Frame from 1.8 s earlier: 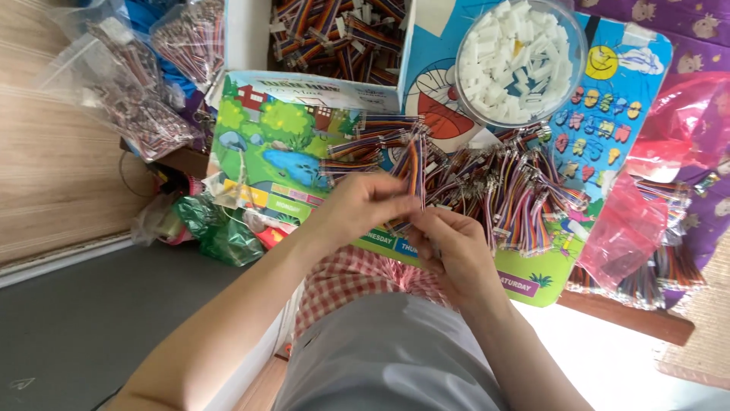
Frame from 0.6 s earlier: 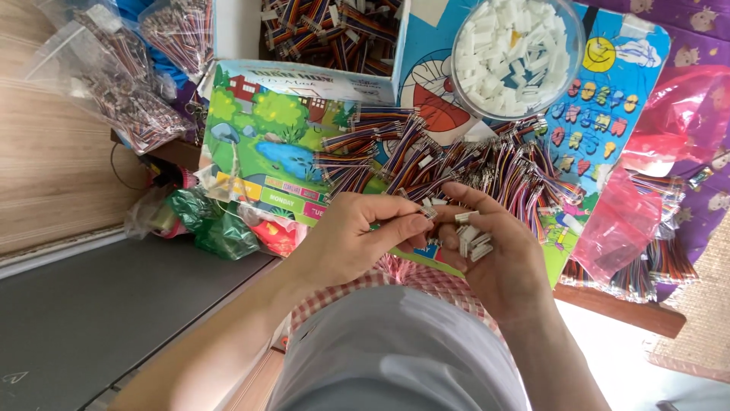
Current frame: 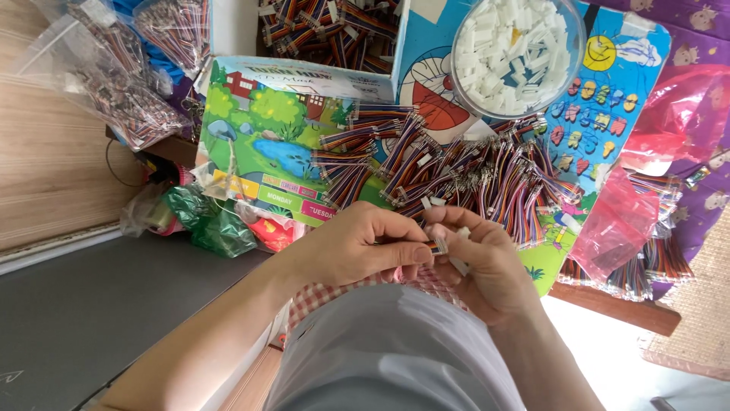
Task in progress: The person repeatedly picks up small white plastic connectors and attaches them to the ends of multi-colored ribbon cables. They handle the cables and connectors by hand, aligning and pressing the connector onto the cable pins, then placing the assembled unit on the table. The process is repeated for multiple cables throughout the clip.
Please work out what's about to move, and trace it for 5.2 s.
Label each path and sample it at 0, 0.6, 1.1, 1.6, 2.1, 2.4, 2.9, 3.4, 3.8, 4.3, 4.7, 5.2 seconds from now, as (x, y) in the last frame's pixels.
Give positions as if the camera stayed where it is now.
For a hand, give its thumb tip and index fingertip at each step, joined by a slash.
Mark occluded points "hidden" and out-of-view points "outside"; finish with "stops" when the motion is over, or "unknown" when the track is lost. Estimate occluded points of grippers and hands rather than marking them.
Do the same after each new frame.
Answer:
multi-colored ribbon cable: (401, 241) (395, 249) (394, 253) (391, 250) (390, 247) (389, 240) (388, 240) (390, 231) (399, 236) (398, 237) (394, 234) (411, 215)
small white plastic connector: (462, 233) (432, 247) (434, 251) (430, 248) (427, 249) (424, 242) (419, 240) (423, 241) (434, 243) (426, 242) (424, 237) (445, 222)
handful of white connectors: (460, 263) (480, 275) (481, 278) (475, 255) (473, 254) (465, 255) (458, 256) (463, 253) (475, 252) (466, 255) (463, 254) (478, 245)
left hand: (430, 254)/(424, 272) (418, 262)/(417, 275) (421, 262)/(420, 277) (415, 262)/(415, 273) (412, 263)/(411, 273) (409, 259)/(410, 270) (407, 250)/(408, 267) (410, 236)/(406, 262) (411, 244)/(406, 266) (415, 242)/(393, 258) (411, 244)/(385, 251) (429, 226)/(425, 215)
right hand: (437, 235)/(428, 218) (439, 256)/(429, 237) (443, 260)/(434, 239) (438, 259)/(432, 240) (434, 260)/(430, 243) (422, 250)/(426, 237) (417, 252)/(421, 239) (421, 257)/(424, 242) (433, 249)/(436, 235) (424, 250)/(427, 238) (417, 245)/(421, 235) (445, 231)/(441, 222)

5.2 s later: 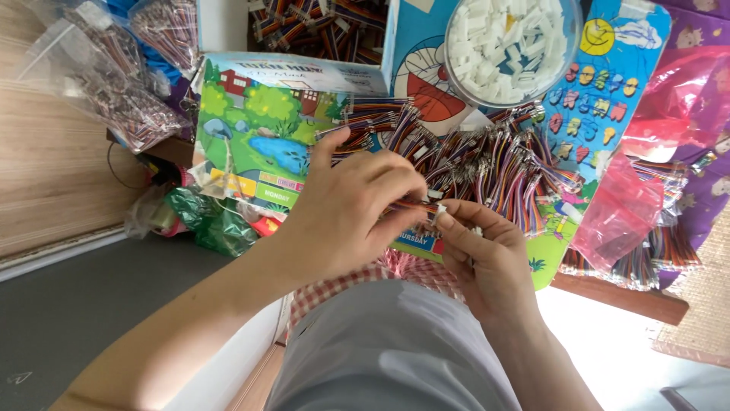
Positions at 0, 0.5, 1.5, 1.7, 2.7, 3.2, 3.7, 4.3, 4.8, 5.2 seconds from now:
multi-colored ribbon cable: (405, 205) (410, 212) (403, 148) (391, 124) (331, 5) stops
multi-colored ribbon cable: hidden hidden hidden hidden (429, 207) (426, 199) (426, 211) (408, 207) (413, 205) (416, 248)
small white plastic connector: (440, 212) (432, 214) (419, 157) (411, 132) outside stops
handful of white connectors: (474, 234) (467, 232) (476, 228) (497, 230) (470, 232) (452, 223) (462, 225) (473, 226) (483, 227) (493, 228)
left hand: (423, 216)/(418, 204) (416, 212)/(408, 212) (380, 149)/(389, 161) unknown
right hand: (440, 221)/(437, 212) (435, 225)/(432, 214) (450, 204)/(444, 194) (508, 176)/(477, 185) (468, 195)/(456, 190) (451, 183)/(430, 194) (457, 187)/(433, 193) (431, 230)/(433, 256) (413, 248)/(407, 256) (448, 210)/(436, 205)

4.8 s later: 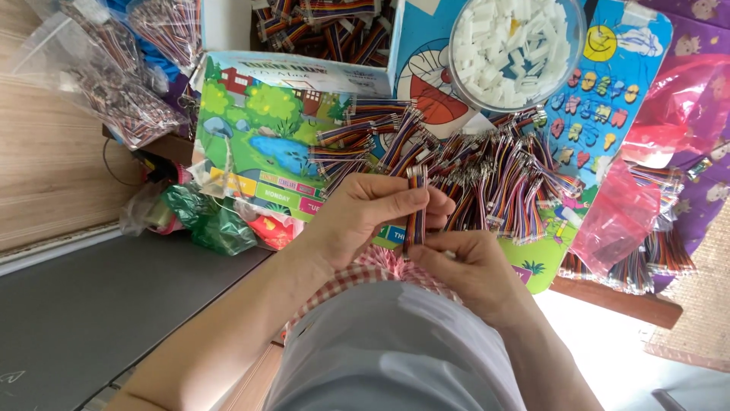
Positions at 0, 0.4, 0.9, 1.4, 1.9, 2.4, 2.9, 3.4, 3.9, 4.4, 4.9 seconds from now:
multi-colored ribbon cable: (416, 210) (419, 253) (408, 227) (403, 260) (388, 249) (391, 246) (391, 244) (385, 237) (382, 238) (394, 220) (396, 220)
small white plastic connector: hidden hidden (454, 218) (423, 243) (432, 246) (430, 248) (427, 250) (420, 248) (419, 249) (431, 228) (429, 230)
handful of white connectors: (486, 233) (496, 235) (473, 250) (474, 249) (480, 245) (483, 247) (474, 250) (472, 255) (467, 255) (473, 242) (470, 242)
left hand: (428, 199)/(445, 201) (438, 246)/(442, 254) (424, 233)/(439, 224) (428, 275)/(435, 274) (416, 256)/(414, 264) (409, 262)/(417, 265) (410, 262)/(418, 263) (408, 258)/(417, 259) (407, 253)/(411, 260) (406, 232)/(405, 249) (408, 223)/(407, 237)
right hand: (415, 253)/(408, 261) (451, 216)/(440, 210) (465, 217)/(442, 192) (424, 249)/(418, 237) (441, 259)/(436, 238) (437, 260)/(433, 238) (428, 258)/(430, 240) (417, 252)/(424, 236) (421, 253)/(426, 240) (431, 235)/(436, 225) (425, 235)/(429, 224)

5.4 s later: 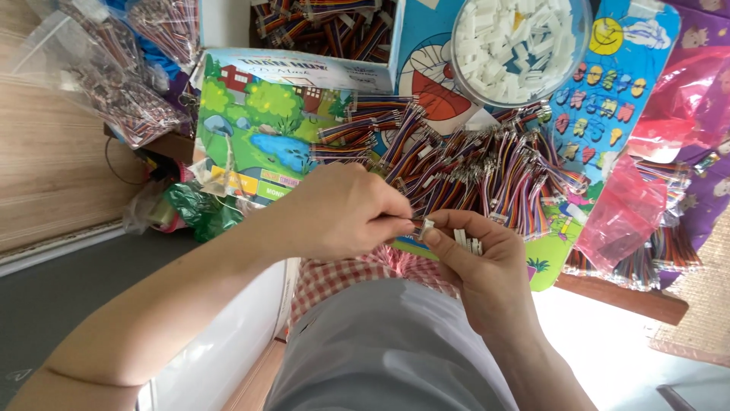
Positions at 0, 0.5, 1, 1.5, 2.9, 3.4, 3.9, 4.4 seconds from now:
multi-colored ribbon cable: (394, 219) (390, 218) (393, 202) hidden (294, 9) stops
multi-colored ribbon cable: hidden hidden hidden hidden (406, 221) (408, 248) (407, 225) (404, 235)
small white plastic connector: (427, 228) (422, 224) (424, 207) hidden (334, 3) stops
small white plastic connector: hidden hidden hidden hidden hidden hidden (455, 215) (441, 236)
handful of white connectors: (468, 242) (461, 240) (461, 228) (489, 240) hidden (489, 224) (471, 245) (468, 266)
left hand: (406, 224)/(388, 244) (411, 229)/(391, 243) (405, 216)/(395, 224) unknown
right hand: (419, 236)/(424, 224) (416, 233)/(420, 223) (419, 219)/(419, 209) (484, 193)/(464, 192) (450, 223)/(431, 216) (435, 206)/(428, 196) (458, 220)/(443, 196) (440, 246)/(433, 224)

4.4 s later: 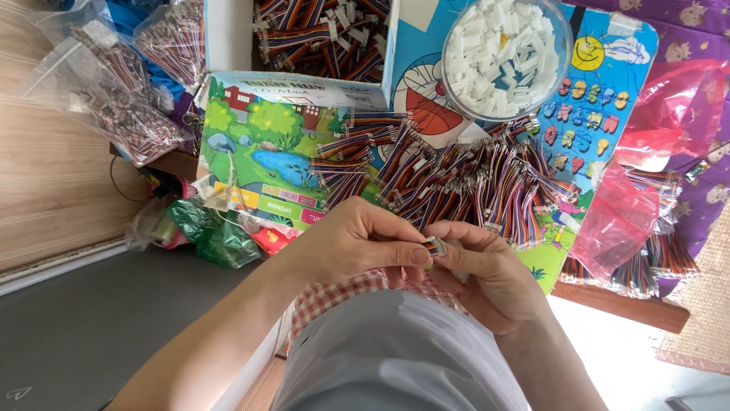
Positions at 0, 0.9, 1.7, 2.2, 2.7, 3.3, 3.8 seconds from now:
multi-colored ribbon cable: (401, 244) (385, 267) (390, 262) (392, 251) (398, 243) (396, 238) (392, 236)
small white plastic connector: (439, 245) (433, 262) (432, 261) (431, 256) (432, 242) (433, 240) (426, 242)
handful of white connectors: (465, 274) (485, 283) (479, 261) (481, 260) (479, 257) (480, 252) (473, 258)
left hand: (427, 259)/(435, 260) (421, 271)/(412, 287) (417, 269)/(402, 284) (419, 265)/(405, 277) (418, 258)/(409, 267) (419, 246)/(396, 265) (412, 243)/(378, 256)
right hand: (438, 255)/(430, 234) (444, 272)/(432, 251) (441, 271)/(430, 250) (435, 267)/(431, 248) (427, 254)/(429, 237) (432, 252)/(433, 234) (424, 250)/(424, 236)

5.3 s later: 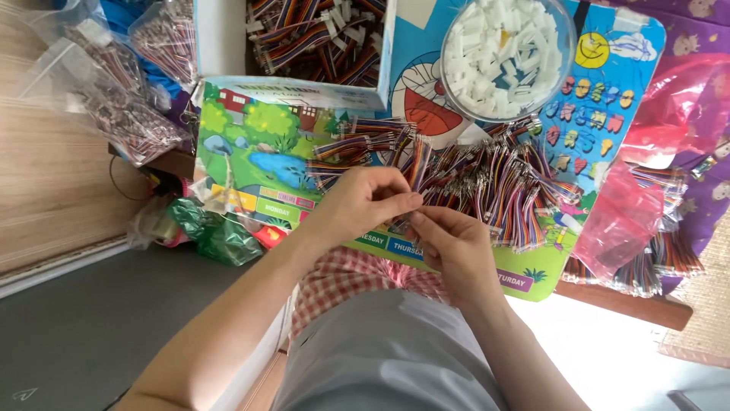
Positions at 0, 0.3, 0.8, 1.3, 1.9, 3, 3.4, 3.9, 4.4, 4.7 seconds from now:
multi-colored ribbon cable: (416, 177) (410, 188) (420, 252) (414, 226) (402, 235) (392, 257) (393, 256) (390, 253) (391, 238) (393, 237)
small white plastic connector: hidden hidden hidden hidden (456, 223) (437, 260) (437, 259) (429, 258) (423, 247) (428, 241)
handful of white connectors: hidden (453, 239) (466, 254) (472, 264) (480, 274) (484, 288) (479, 276) (473, 262) (466, 263) (466, 260)
left hand: (419, 204)/(411, 207) (425, 212)/(432, 205) (442, 240)/(443, 252) (437, 234)/(444, 239) (426, 242)/(434, 248) (420, 272)/(409, 290) (419, 269)/(408, 286) (415, 272)/(403, 283) (417, 264)/(401, 278) (412, 251)/(394, 274)
right hand: (412, 216)/(405, 213) (416, 226)/(413, 228) (457, 207)/(436, 205) (459, 205)/(439, 209) (458, 233)/(450, 222) (446, 271)/(436, 253) (445, 270)/(438, 252) (437, 267)/(431, 251) (421, 262)/(422, 247) (427, 248)/(425, 240)

